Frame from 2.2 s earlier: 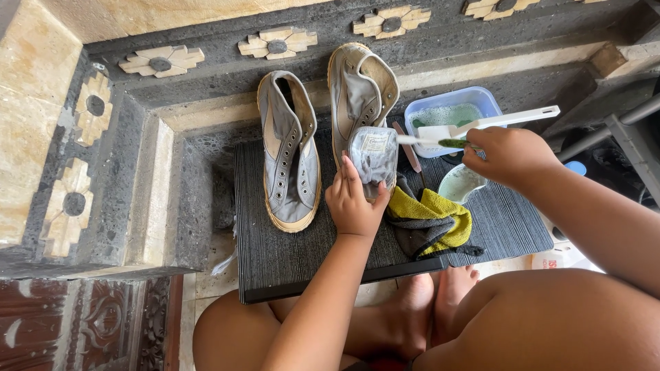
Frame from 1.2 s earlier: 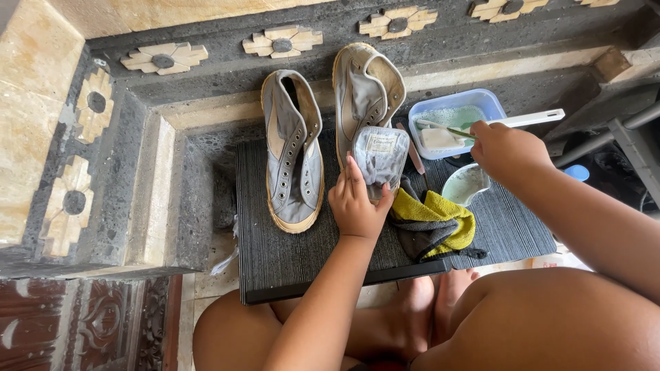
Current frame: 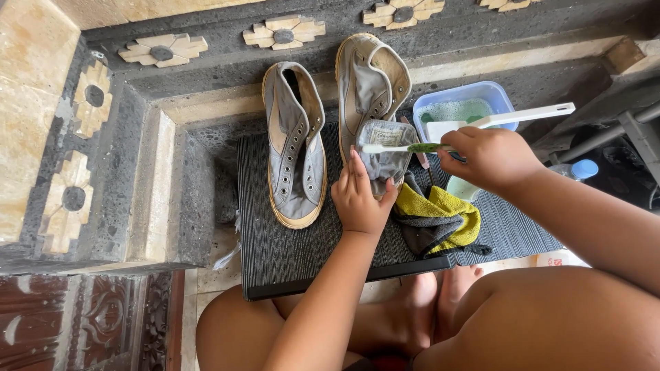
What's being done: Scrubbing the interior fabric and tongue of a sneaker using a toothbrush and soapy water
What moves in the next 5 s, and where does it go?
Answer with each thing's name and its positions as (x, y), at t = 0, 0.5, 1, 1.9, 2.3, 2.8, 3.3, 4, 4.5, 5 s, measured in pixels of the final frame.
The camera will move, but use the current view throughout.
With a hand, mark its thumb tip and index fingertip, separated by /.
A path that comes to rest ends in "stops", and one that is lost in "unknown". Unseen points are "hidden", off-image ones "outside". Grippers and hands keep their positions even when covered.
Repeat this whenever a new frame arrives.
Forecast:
green and white toothbrush: (411, 148) (409, 142) (409, 148) (412, 128) (416, 133) (418, 135) (420, 148) (433, 145) (443, 146) (461, 118)
right hand: (443, 150)/(452, 143) (441, 147)/(446, 144) (439, 155)/(441, 148) (446, 138)/(442, 125) (451, 141)/(453, 132) (458, 145)/(455, 133) (461, 150)/(456, 141) (476, 150)/(471, 144) (483, 152)/(481, 143) (492, 136)/(502, 127)

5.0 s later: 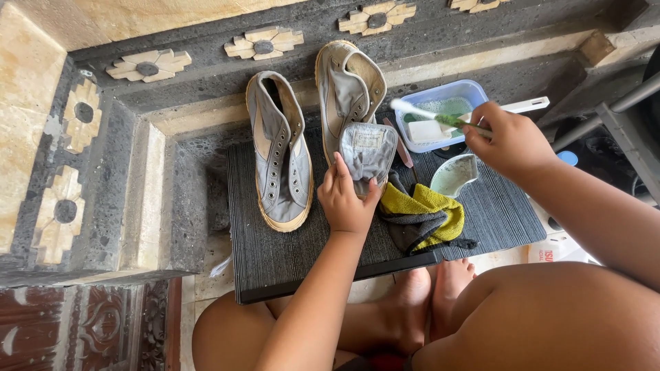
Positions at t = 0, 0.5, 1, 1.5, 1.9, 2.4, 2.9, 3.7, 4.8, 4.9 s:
green and white toothbrush: (438, 117) (436, 122) (451, 125) (432, 126) (436, 127) (440, 114) (457, 98) (399, 152) (397, 140) (396, 141)
left hand: (372, 180)/(337, 154) (360, 183)/(334, 154) (361, 183)/(339, 155) (360, 183)/(338, 155) (361, 182)/(338, 155) (359, 182)/(340, 158) (360, 180)/(346, 164) (359, 178)/(347, 165) (358, 179)/(348, 171) (358, 178)/(348, 171)
right hand: (469, 134)/(477, 124) (467, 133)/(463, 121) (464, 135)/(461, 124) (450, 138)/(452, 139) (454, 139)/(454, 134) (466, 133)/(463, 116) (486, 128)/(479, 102) (438, 160)/(439, 152) (429, 153)/(429, 144) (426, 154)/(428, 147)

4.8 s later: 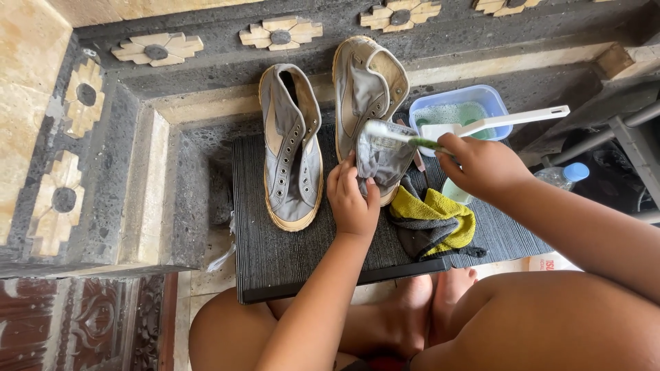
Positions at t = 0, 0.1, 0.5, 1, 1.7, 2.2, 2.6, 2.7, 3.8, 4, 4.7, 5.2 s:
green and white toothbrush: (411, 141) (410, 143) (409, 154) (416, 154) (430, 145) (437, 142) (433, 137) (428, 132) (429, 119) (437, 109) (421, 145) (424, 139)
left hand: (370, 180)/(360, 171) (370, 179)/(360, 171) (370, 177)/(360, 172) (369, 177)/(360, 172) (370, 176)/(361, 171) (370, 177)/(362, 173) (368, 181)/(360, 175) (370, 185)/(364, 180) (373, 188)/(364, 178) (372, 189)/(363, 179) (362, 182)/(349, 170) (362, 177)/(349, 157)
right hand: (443, 157)/(444, 148) (441, 158)/(443, 150) (441, 162)/(443, 155) (450, 159)/(448, 150) (458, 160)/(457, 156) (462, 160)/(464, 159) (464, 152)/(467, 143) (460, 148)/(461, 139) (463, 126)/(464, 118) (469, 125)/(476, 115) (449, 154)/(448, 142) (454, 154)/(449, 138)

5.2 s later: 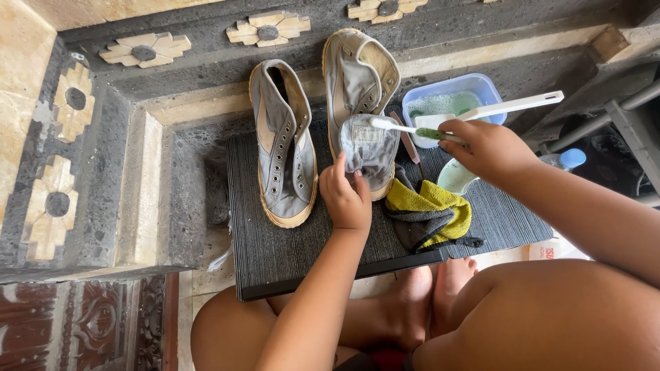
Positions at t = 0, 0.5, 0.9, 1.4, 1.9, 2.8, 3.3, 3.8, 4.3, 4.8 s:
green and white toothbrush: (418, 131) (415, 146) (424, 135) (435, 125) (430, 137) (435, 153) (436, 141) (429, 156) (430, 137) (433, 134)
left hand: (356, 171)/(342, 151) (357, 174)/(371, 158) (356, 174)/(369, 159) stops
right hand: (448, 146)/(443, 129) (446, 149)/(441, 142) (453, 146)/(449, 136) (461, 142)/(460, 133) (454, 147)/(458, 139) (458, 160)/(458, 148) (458, 153)/(462, 145) (452, 158)/(457, 149) (454, 147)/(459, 142) (456, 145)/(464, 146)

